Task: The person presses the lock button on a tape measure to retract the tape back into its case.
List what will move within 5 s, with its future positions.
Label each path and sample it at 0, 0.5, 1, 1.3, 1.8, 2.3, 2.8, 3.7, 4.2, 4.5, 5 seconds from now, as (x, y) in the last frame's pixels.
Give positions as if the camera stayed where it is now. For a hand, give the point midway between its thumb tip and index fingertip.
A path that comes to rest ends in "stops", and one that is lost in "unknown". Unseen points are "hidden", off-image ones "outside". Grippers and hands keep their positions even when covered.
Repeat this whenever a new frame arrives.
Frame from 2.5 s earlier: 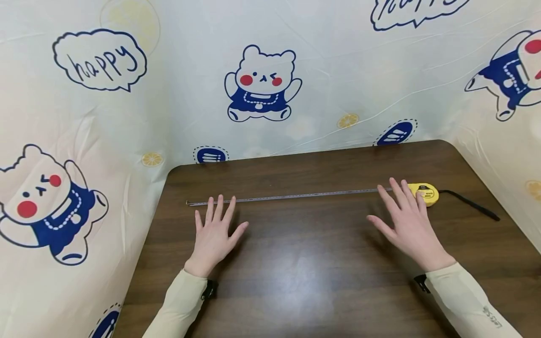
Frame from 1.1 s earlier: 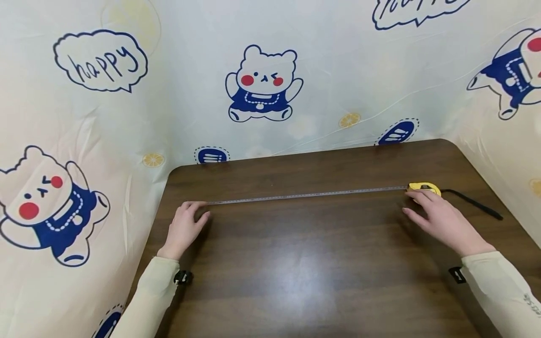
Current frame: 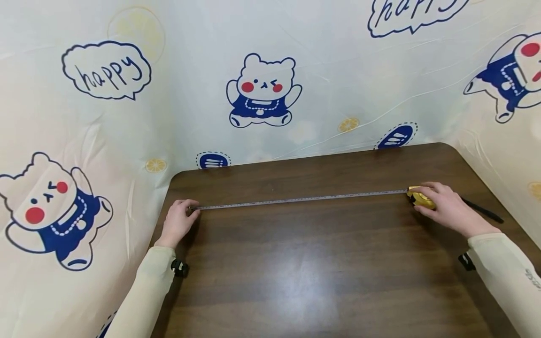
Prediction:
right hand: (407, 200) (408, 202) (406, 202) (406, 203) (409, 204) (416, 204) (418, 204) (408, 197) (405, 199) stops

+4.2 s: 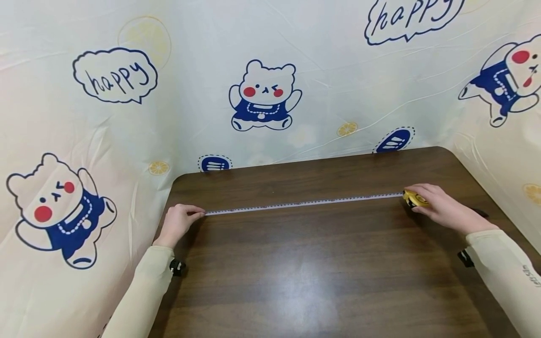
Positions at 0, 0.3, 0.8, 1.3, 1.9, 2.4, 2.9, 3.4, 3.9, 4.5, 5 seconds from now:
yellow tape measure: (415, 200) (413, 200) (411, 199) (407, 202) (403, 204) (400, 204) (394, 204) (391, 205) (387, 206) (384, 206) (381, 206)
left hand: (195, 214) (196, 215) (199, 217) (199, 215) (203, 214) (205, 214) (208, 214) (209, 214) (214, 214) (218, 214) (221, 215)
right hand: (403, 200) (402, 200) (400, 200) (395, 203) (390, 203) (387, 204) (382, 204) (378, 204) (374, 205) (371, 206) (367, 206)

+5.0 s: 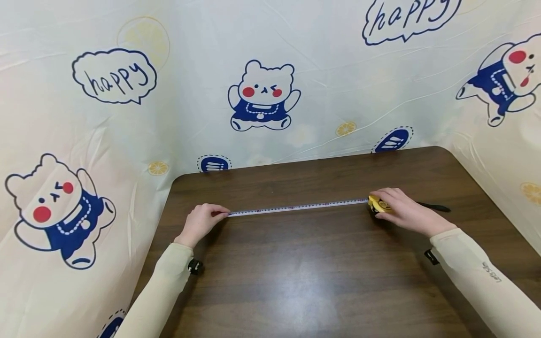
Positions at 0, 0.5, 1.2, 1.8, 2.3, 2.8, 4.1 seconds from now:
yellow tape measure: (380, 206) (376, 206) (370, 208) (369, 208) (367, 209) (363, 210) (355, 208)
left hand: (220, 215) (222, 215) (226, 215) (227, 216) (230, 216) (233, 216) (241, 214)
right hand: (366, 206) (362, 206) (357, 208) (356, 209) (354, 209) (350, 209) (341, 210)

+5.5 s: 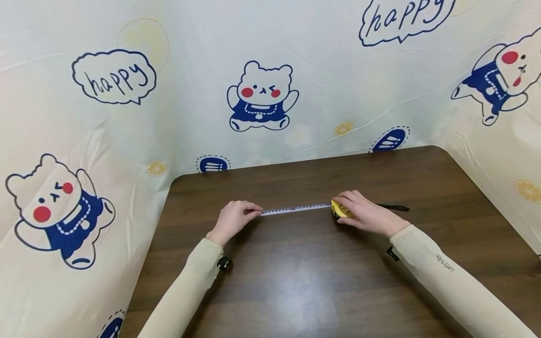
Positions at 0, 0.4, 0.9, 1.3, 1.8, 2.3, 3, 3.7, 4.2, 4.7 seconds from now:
yellow tape measure: (341, 209) (340, 211) (337, 212) (335, 214) (332, 215) (329, 216) (323, 217) (318, 219) stops
left hand: (253, 213) (256, 213) (260, 214) (265, 215) (268, 215) (273, 216) (281, 216) (291, 215) (294, 214) (296, 214)
right hand: (328, 211) (327, 212) (324, 213) (322, 215) (319, 216) (316, 218) (310, 219) (305, 221) stops

